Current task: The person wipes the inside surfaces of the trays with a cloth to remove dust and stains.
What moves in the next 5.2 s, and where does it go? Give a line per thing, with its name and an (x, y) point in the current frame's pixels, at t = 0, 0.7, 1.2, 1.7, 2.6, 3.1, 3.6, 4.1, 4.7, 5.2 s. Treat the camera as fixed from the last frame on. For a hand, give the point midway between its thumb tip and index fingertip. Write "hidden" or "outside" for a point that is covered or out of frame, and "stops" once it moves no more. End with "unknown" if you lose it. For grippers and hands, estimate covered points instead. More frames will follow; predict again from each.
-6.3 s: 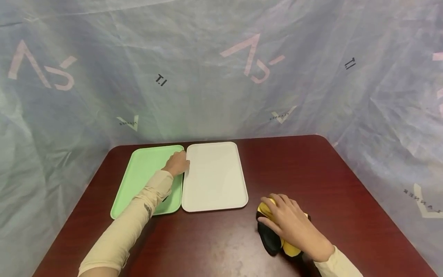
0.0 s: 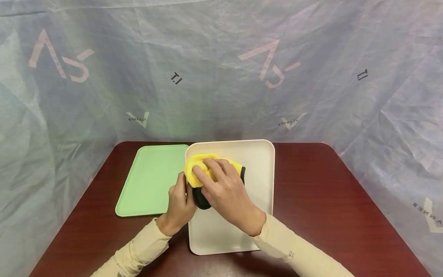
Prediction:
yellow and black cloth: (211, 178) (255, 178) (268, 179) (263, 184) (215, 183) (217, 191) (232, 196) (270, 190) (269, 198) (247, 204)
right hand: (202, 173) (247, 169) (263, 170) (254, 177) (205, 180) (208, 186) (223, 191) (264, 179) (266, 190) (238, 199)

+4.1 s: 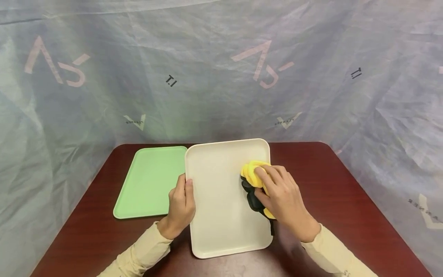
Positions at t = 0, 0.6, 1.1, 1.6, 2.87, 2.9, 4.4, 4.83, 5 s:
yellow and black cloth: (264, 189) (263, 197) (241, 203) (216, 207) (266, 196) (267, 196) (226, 213) (220, 215) (220, 217)
left hand: (194, 178) (194, 180) (194, 183) (195, 179) (202, 175) (202, 175) (203, 178) stops
right hand: (258, 179) (260, 189) (233, 198) (204, 204) (260, 186) (262, 186) (217, 210) (210, 214) (210, 215)

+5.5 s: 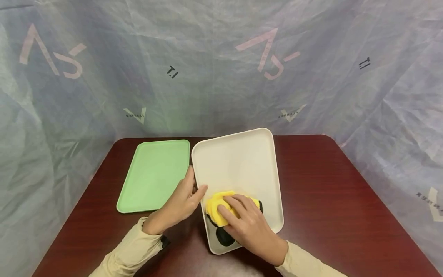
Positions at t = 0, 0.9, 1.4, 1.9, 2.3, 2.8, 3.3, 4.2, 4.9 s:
yellow and black cloth: (231, 216) (276, 203) (276, 212) (242, 217) (228, 216) (228, 219) (242, 219) (276, 211) (255, 218)
left hand: (208, 176) (211, 176) (211, 173) (210, 173) (213, 182) stops
right hand: (224, 213) (274, 192) (271, 203) (234, 212) (217, 212) (216, 216) (234, 214) (270, 201) (247, 211)

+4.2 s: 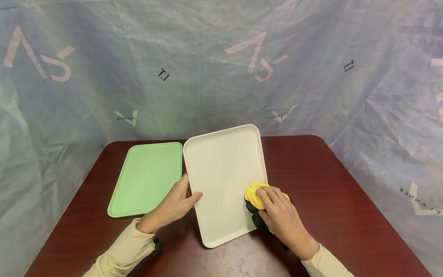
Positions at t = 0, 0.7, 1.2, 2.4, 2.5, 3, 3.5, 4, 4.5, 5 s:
yellow and black cloth: (267, 209) (246, 217) (220, 221) (234, 224) (241, 222) (265, 212) (265, 215) (253, 223) (221, 232) (222, 233)
right hand: (261, 200) (239, 210) (210, 218) (224, 219) (233, 216) (259, 201) (258, 204) (244, 214) (210, 225) (210, 225)

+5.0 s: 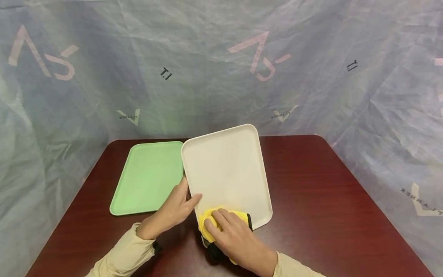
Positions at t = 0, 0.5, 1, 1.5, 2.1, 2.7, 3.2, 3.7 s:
white plastic tray: (228, 186) (232, 186) (229, 180) (229, 179) (235, 176) (234, 173) (236, 176) (241, 177)
yellow and black cloth: (224, 232) (230, 233) (267, 218) (268, 219) (243, 225) (228, 228) (228, 233) (231, 236)
left hand: (202, 183) (206, 180) (206, 176) (207, 179) (209, 173) (209, 176) (214, 184) (216, 185)
right hand: (212, 224) (218, 225) (257, 208) (261, 207) (235, 217) (219, 216) (214, 219) (220, 224)

